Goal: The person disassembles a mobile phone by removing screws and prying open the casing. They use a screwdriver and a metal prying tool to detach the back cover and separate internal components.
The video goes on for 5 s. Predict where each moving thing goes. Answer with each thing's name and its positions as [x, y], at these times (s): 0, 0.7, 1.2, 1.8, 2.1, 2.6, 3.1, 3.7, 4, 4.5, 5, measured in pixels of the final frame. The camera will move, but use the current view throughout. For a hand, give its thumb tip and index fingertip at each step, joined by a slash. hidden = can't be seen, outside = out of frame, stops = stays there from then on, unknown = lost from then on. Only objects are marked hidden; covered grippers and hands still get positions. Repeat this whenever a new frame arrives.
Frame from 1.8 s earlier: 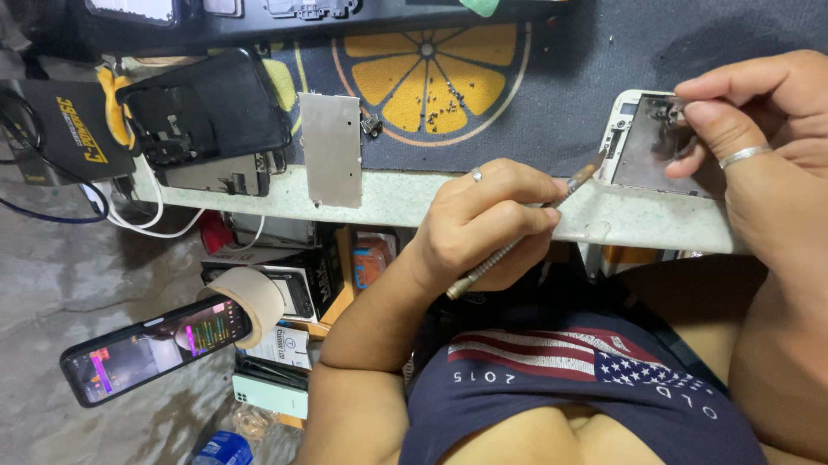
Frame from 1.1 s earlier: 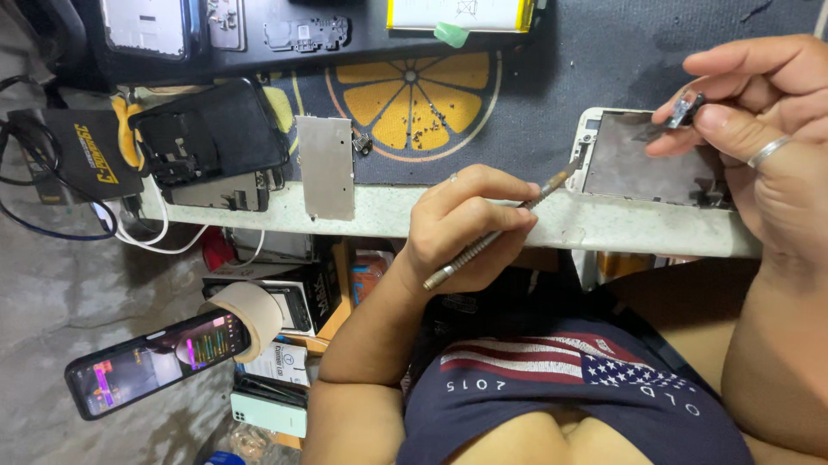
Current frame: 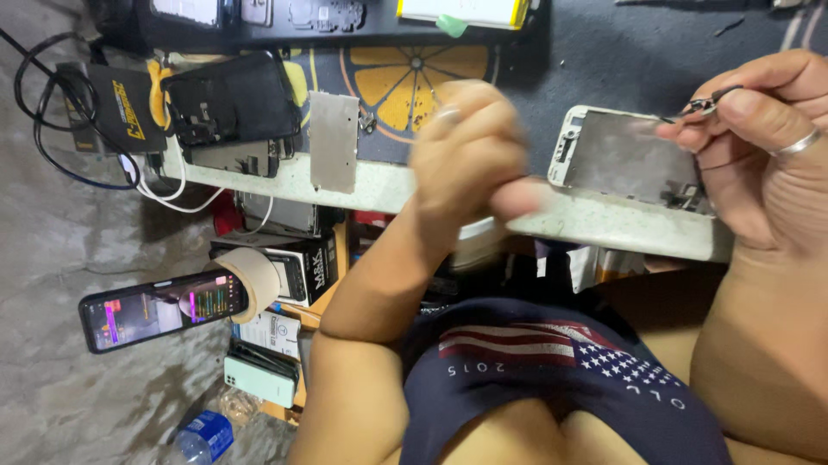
metal craft knife: [481, 232] [628, 157] [574, 59] [578, 50] [575, 46] [579, 42] [590, 49] [590, 46] [586, 43] [593, 62] [599, 70]
small black flex cable part: [699, 107] [678, 107] [661, 107] [653, 106] [657, 104] [659, 102] [662, 104] [670, 100] [663, 97] [646, 104] [656, 105]
left hand: [563, 211]/[517, 172] [671, 119]/[727, 73] [643, 109]/[668, 44] [643, 113]/[645, 78] [637, 108]/[640, 87] [632, 104]/[636, 85] [632, 109]/[634, 92] [637, 108]/[638, 91] [639, 98]/[641, 80] [654, 111]/[647, 86] [665, 120]/[665, 90]
right hand: [732, 106]/[741, 120] [696, 118]/[708, 100] [703, 109]/[699, 106] [681, 111]/[684, 99] [693, 107]/[694, 101] [702, 106]/[700, 100] [711, 100]/[716, 96] [718, 100]/[715, 97] [706, 94]/[703, 94] [659, 119]/[684, 99] [662, 113]/[719, 102]

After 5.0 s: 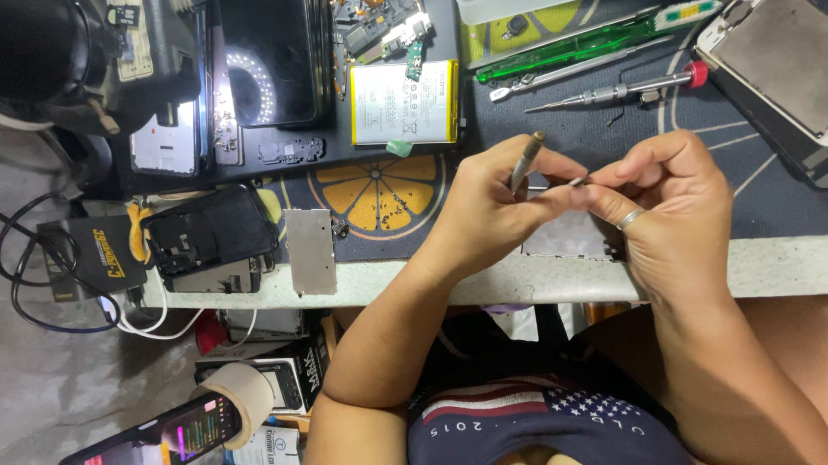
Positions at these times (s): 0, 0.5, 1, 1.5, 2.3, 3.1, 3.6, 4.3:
metal craft knife: [524, 164] [519, 159] [503, 158] [478, 149] [440, 161] [399, 256] [419, 286] [441, 293]
small black flex cable part: [577, 182] [560, 183] [590, 192] hidden hidden hidden hidden hidden
white phone screen assembly: [574, 234] [574, 234] [574, 234] [574, 234] [574, 234] [540, 234] stops
left hand: [586, 196]/[580, 172] [566, 189]/[566, 173] [581, 215]/[567, 151] [563, 181]/[547, 148] [499, 153]/[521, 161] [430, 249]/[405, 228] [437, 266]/[423, 257] [449, 271]/[446, 264]
right hand: [585, 186]/[625, 172] [578, 193]/[595, 165] [602, 199]/[618, 169] [741, 121]/[753, 85] [687, 215]/[696, 144] [591, 276]/[569, 228] [576, 283]/[564, 221] [588, 287]/[569, 220]

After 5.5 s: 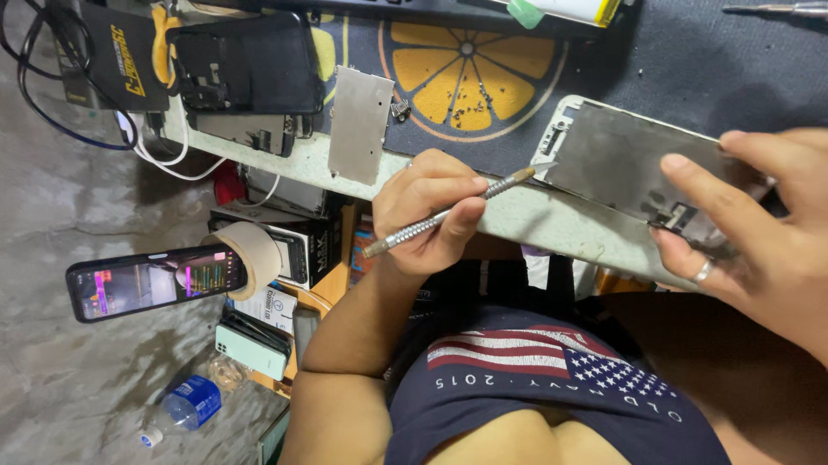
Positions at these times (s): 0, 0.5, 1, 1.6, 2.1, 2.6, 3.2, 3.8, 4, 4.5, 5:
metal craft knife: [455, 209] [489, 205] [519, 218] [522, 221] [516, 244] [512, 266] [504, 260] [526, 245] [525, 243] [522, 241] [510, 236]
white phone screen assembly: [640, 168] [647, 168] [651, 178] [647, 181] [645, 185] [639, 181] [632, 177] [631, 174] [628, 168] [629, 164] [652, 174]
left hand: [484, 198]/[476, 182] [529, 218]/[515, 183] [536, 200]/[551, 192] [531, 200]/[551, 195] [530, 226]/[540, 227] [523, 252]/[532, 251] [518, 242]/[526, 243] [528, 233]/[554, 233] [528, 233]/[554, 233] [535, 225]/[553, 223] [563, 221]/[566, 203]
right hand: [675, 230]/[678, 168] [704, 232]/[719, 184] [673, 240]/[663, 229] [686, 213]/[689, 203] [690, 205]/[697, 195] [690, 198]/[700, 191] [699, 199]/[702, 196] [643, 232]/[675, 176] [629, 207]/[666, 169] [644, 197]/[673, 171] [640, 230]/[681, 158]

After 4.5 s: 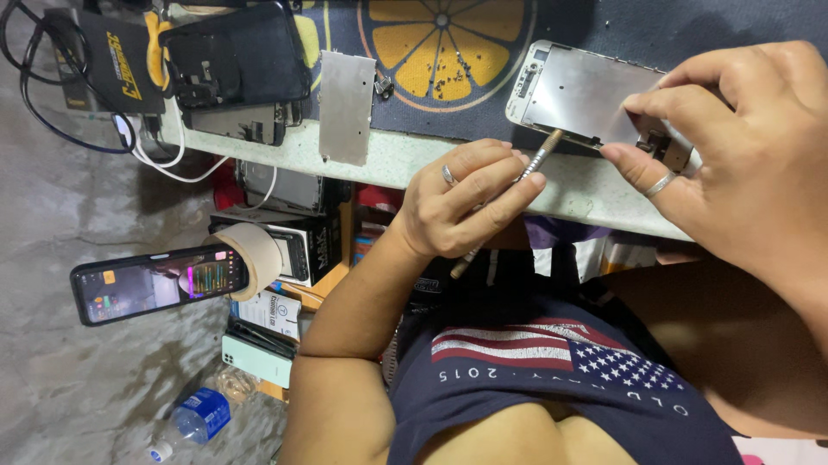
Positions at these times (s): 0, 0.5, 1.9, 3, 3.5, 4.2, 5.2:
metal craft knife: [511, 196] [495, 188] [520, 158] [512, 133] [500, 134] [482, 131] outside
white phone screen assembly: [604, 103] [620, 103] [682, 72] [682, 61] [678, 65] [682, 57] [619, 164]
left hand: [523, 181]/[538, 172] [547, 168]/[547, 146] [595, 122]/[573, 76] [583, 109]/[563, 81] [572, 113]/[552, 86] [558, 121]/[544, 89] outside
right hand: [627, 146]/[652, 115] [626, 177]/[656, 97] [789, 55]/outside [787, 54]/outside [776, 60]/[824, 60] [781, 51]/[825, 46] [687, 230]/[705, 212]

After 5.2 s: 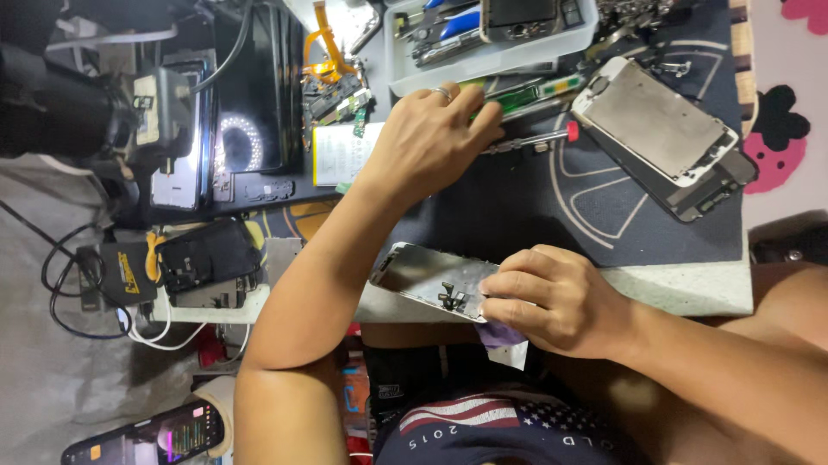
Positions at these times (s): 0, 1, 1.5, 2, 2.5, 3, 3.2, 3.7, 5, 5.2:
metal craft knife: [517, 111] [494, 127] stops
white phone screen assembly: [437, 282] [445, 234] [420, 209] [412, 208] [405, 206] [406, 207] [406, 207] [415, 211] [407, 202] [412, 206]
red-capped precision screwdriver: [524, 142] [448, 92] [354, 132] [412, 172] [423, 172] [426, 172] [427, 171] [436, 161] [435, 163] [440, 169]
left hand: [501, 131]/[487, 112] [447, 115]/[432, 95] [369, 146]/[306, 109] [417, 181]/[358, 138] [425, 183]/[377, 139] [427, 184]/[378, 138] [429, 182]/[385, 136] [434, 178]/[399, 130] [440, 183]/[397, 134] [445, 190]/[406, 137]
right hand: [500, 314]/[489, 303] [500, 233]/[509, 225] [468, 193]/[464, 173] [461, 200]/[460, 181] [453, 199]/[453, 180] [454, 198]/[454, 181] [455, 198]/[454, 181] [458, 197]/[461, 179] [456, 194]/[457, 180] [461, 199]/[463, 184]

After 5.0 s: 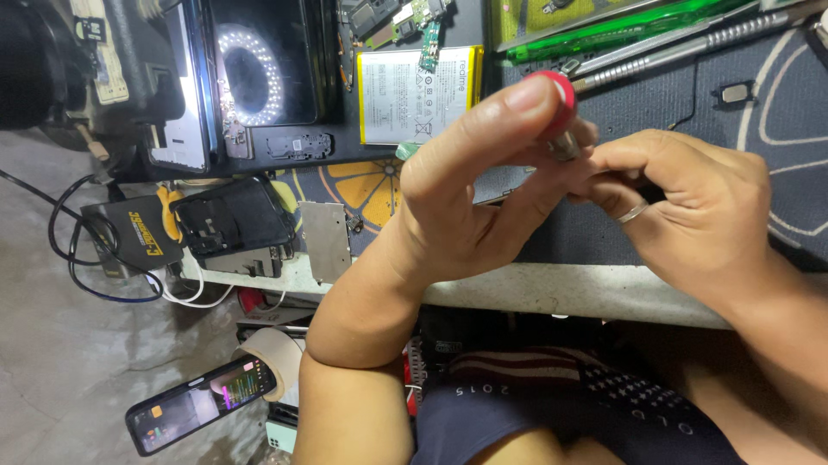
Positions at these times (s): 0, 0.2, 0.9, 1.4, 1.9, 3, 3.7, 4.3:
white phone screen assembly: [502, 185] [505, 188] [516, 180] [587, 162] [591, 192] [562, 214] outside outside
red-capped precision screwdriver: [559, 132] [567, 142] [572, 141] [352, 172] [504, 105] [450, 140] [456, 190] [443, 199]
left hand: [572, 172]/[529, 102] [579, 183]/[547, 110] [582, 186]/[546, 117] [443, 160]/[224, 184] [536, 192]/[464, 104] [506, 170]/[499, 148] [469, 183]/[476, 140] [468, 187]/[468, 161]
right hand: [581, 177]/[587, 157] [582, 181]/[590, 159] [590, 176]/[600, 161] [679, 147]/[691, 128] [667, 194]/[696, 142] [658, 279]/[586, 240] outside outside

